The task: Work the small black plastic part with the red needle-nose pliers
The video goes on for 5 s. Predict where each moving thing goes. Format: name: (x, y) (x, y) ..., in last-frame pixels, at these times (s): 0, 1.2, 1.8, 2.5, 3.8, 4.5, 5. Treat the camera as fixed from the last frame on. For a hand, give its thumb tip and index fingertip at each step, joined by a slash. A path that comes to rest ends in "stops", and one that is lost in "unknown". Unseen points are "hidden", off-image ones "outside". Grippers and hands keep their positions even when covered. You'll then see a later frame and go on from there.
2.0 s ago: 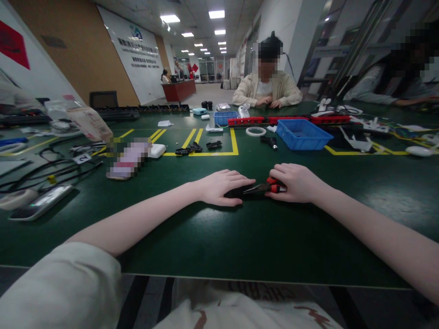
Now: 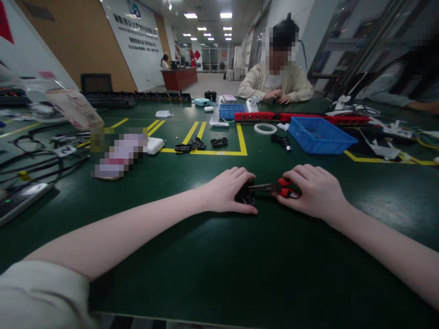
red needle-nose pliers: (280, 188) (280, 189) (282, 191) (290, 185) (297, 182) (288, 183) (288, 177)
left hand: (259, 215)/(257, 181) (260, 213)/(252, 188) (256, 219)/(257, 187) (246, 204)/(263, 182) (250, 197)/(258, 188) (249, 198)/(257, 188) (248, 202)/(253, 188)
right hand: (277, 193)/(284, 182) (277, 194)/(283, 185) (276, 197)/(282, 189) (286, 193)/(287, 180) (298, 187)/(308, 182) (298, 196)/(291, 172) (296, 189)/(298, 167)

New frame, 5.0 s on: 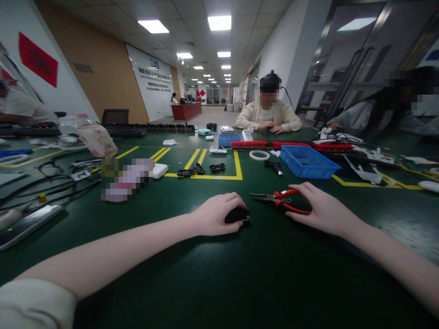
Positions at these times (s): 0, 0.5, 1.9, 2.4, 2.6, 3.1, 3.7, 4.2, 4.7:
red needle-nose pliers: (280, 200) (279, 216) (277, 225) (274, 227) (274, 227) (275, 227) (273, 228) (278, 230) (277, 227)
small black plastic part: (239, 216) (234, 216) (233, 223) (234, 224) (234, 224) (234, 221) (234, 222) (235, 221) (231, 219)
left hand: (242, 225)/(246, 211) (231, 223)/(235, 220) (230, 229)/(235, 218) (230, 230)/(232, 223) (231, 232)/(231, 224) (230, 231)/(229, 223) (231, 231)/(231, 225) (231, 231)/(236, 223) (234, 235)/(240, 204)
right hand: (287, 212)/(287, 191) (288, 230)/(287, 210) (285, 241)/(280, 216) (283, 244)/(277, 218) (282, 244)/(276, 218) (284, 244)/(277, 218) (283, 245)/(276, 220) (289, 245)/(281, 223) (285, 243)/(283, 223)

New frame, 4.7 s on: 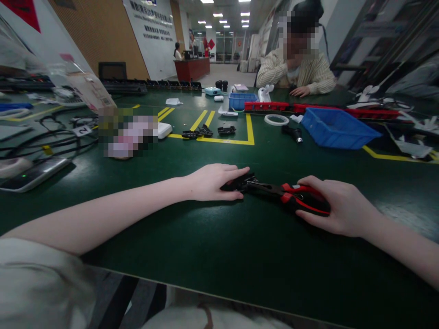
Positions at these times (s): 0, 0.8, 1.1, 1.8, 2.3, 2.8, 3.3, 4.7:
red needle-nose pliers: (288, 194) (287, 196) (285, 192) (283, 190) (283, 190) (282, 189) (281, 188) (284, 190)
left hand: (241, 198)/(251, 169) (246, 208)/(253, 176) (245, 205)/(256, 176) stops
right hand: (295, 209)/(296, 190) (298, 209)/(296, 186) (295, 207)/(293, 186) (291, 207)/(291, 187) (292, 207)/(294, 181) (291, 206)/(289, 179) (291, 205)/(284, 176) (287, 199)/(285, 181)

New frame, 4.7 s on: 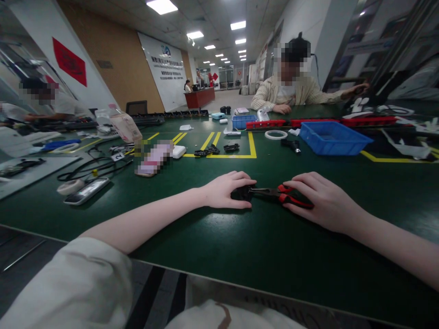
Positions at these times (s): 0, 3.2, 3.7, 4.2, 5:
red needle-nose pliers: (284, 195) hidden (286, 194) (285, 195) (291, 187)
left hand: (250, 208)/(258, 184) (182, 184)/(131, 152) (164, 170)/(140, 148) (169, 169)/(148, 153) (261, 219)/(248, 170)

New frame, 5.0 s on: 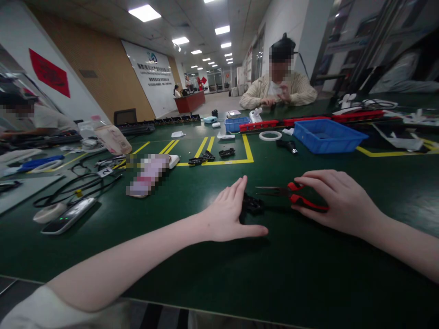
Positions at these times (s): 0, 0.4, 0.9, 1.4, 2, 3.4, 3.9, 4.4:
red needle-nose pliers: (294, 193) (298, 188) (294, 194) (295, 196) (292, 201) (293, 203) stops
left hand: (267, 233)/(247, 177) (258, 219)/(249, 168) (251, 214)/(257, 185) (251, 206)/(256, 192) (250, 208)/(252, 203) (254, 212)/(258, 190) (261, 216)/(251, 199) (259, 211)/(246, 202)
right hand: (298, 203)/(294, 183) (299, 199)/(296, 178) (299, 205)/(294, 183) (301, 206)/(294, 185) (297, 212)/(290, 190) (298, 216)/(293, 199) stops

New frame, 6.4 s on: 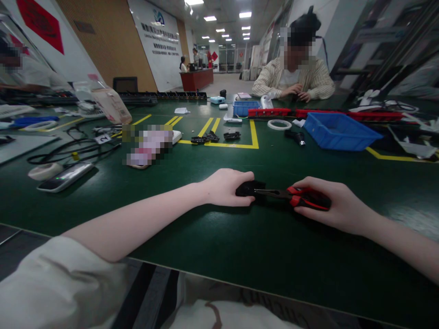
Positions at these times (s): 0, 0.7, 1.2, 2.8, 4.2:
red needle-nose pliers: (294, 196) (293, 198) (299, 187) (297, 189) (290, 188)
left hand: (254, 200)/(248, 191) (257, 200)/(262, 181) (256, 197)/(248, 186) (247, 176)/(243, 180) unknown
right hand: (295, 209)/(290, 193) (296, 210)/(290, 194) (303, 196)/(298, 177) (309, 201)/(296, 189) (297, 199)/(300, 177)

